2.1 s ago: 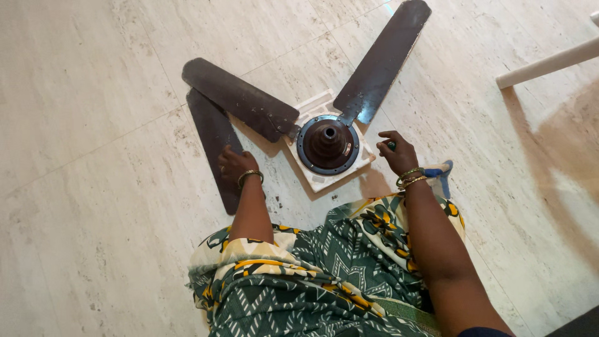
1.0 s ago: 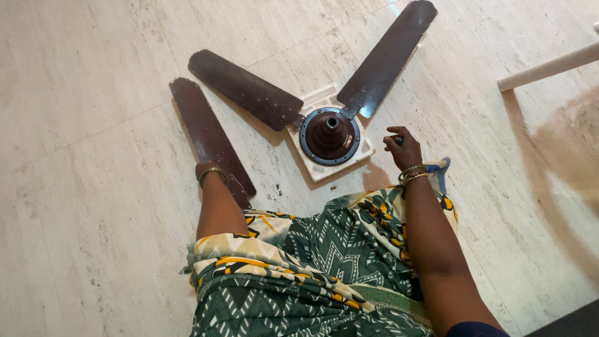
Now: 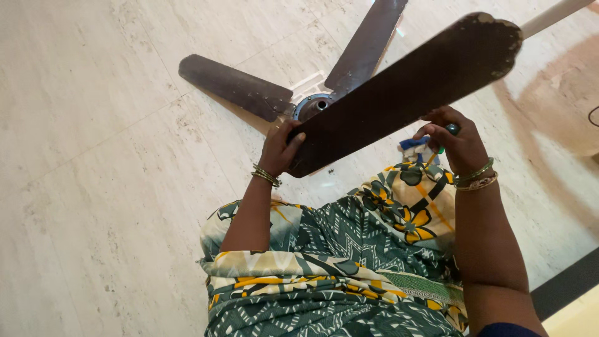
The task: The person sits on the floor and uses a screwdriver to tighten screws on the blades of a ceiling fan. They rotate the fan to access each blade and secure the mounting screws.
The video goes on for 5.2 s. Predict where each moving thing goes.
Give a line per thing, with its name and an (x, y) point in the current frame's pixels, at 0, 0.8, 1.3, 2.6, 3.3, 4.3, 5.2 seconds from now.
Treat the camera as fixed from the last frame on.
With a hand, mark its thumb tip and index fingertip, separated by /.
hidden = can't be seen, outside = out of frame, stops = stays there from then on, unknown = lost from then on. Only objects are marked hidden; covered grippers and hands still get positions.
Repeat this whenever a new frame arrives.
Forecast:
dark brown fan blade: (404, 92) (511, 91) (458, 137) (435, 150) (428, 143) stops
dark brown fan blade: (236, 87) (236, 87) (236, 87) (236, 87) (236, 87) (236, 87) (217, 88)
green and yellow screwdriver: (443, 144) (511, 151) (474, 182) (469, 205) (457, 138) (330, 155) (331, 161)
left hand: (303, 134)/(300, 125) (296, 137)/(292, 128) (307, 144)/(302, 136) (285, 179)/(273, 177) (292, 155)/(289, 151) (252, 121)/(248, 123) (235, 114)/(233, 111)
right hand: (432, 124)/(432, 112) (534, 111)/(539, 106) (504, 152)/(505, 152) (466, 172)/(461, 182) (437, 128)/(438, 126) (321, 156)/(321, 150) (324, 162)/(321, 163)

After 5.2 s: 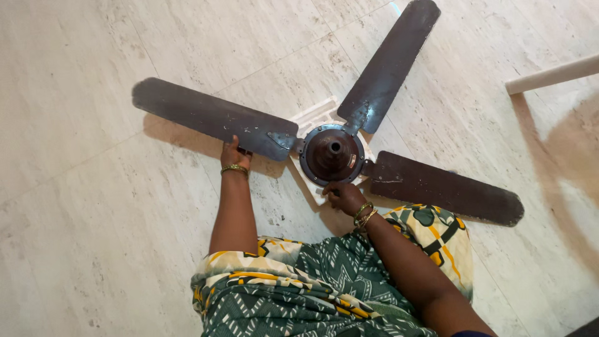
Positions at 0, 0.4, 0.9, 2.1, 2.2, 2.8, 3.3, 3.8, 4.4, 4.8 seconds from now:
dark brown fan blade: (217, 119) (180, 147) (201, 135) (213, 136) (214, 136) (216, 137) (218, 138) stops
green and yellow screwdriver: (336, 193) (346, 183) (361, 130) (347, 129) (347, 127) (358, 148) (345, 123) stops
left hand: (235, 135)/(233, 130) (234, 167)/(223, 159) (239, 154)/(227, 148) (247, 155)/(235, 150) stops
right hand: (329, 194)/(326, 194) (334, 184)/(328, 183) (347, 133)/(346, 126) (311, 145)/(313, 146) (311, 145)/(314, 147) (318, 166)/(319, 165) (314, 144)/(314, 141) (310, 147)/(313, 143) (314, 147)/(311, 143) (318, 151)/(315, 143)

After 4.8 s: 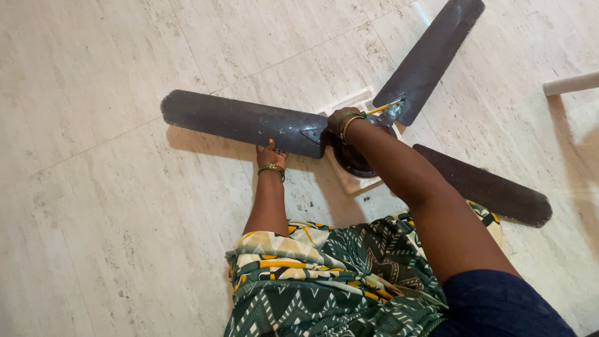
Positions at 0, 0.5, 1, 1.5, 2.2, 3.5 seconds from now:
right hand: (344, 138)/(341, 130) (341, 133)/(341, 129) (337, 126)/(339, 126) (343, 133)/(342, 126) (340, 128)/(339, 123) (340, 126)/(343, 124)

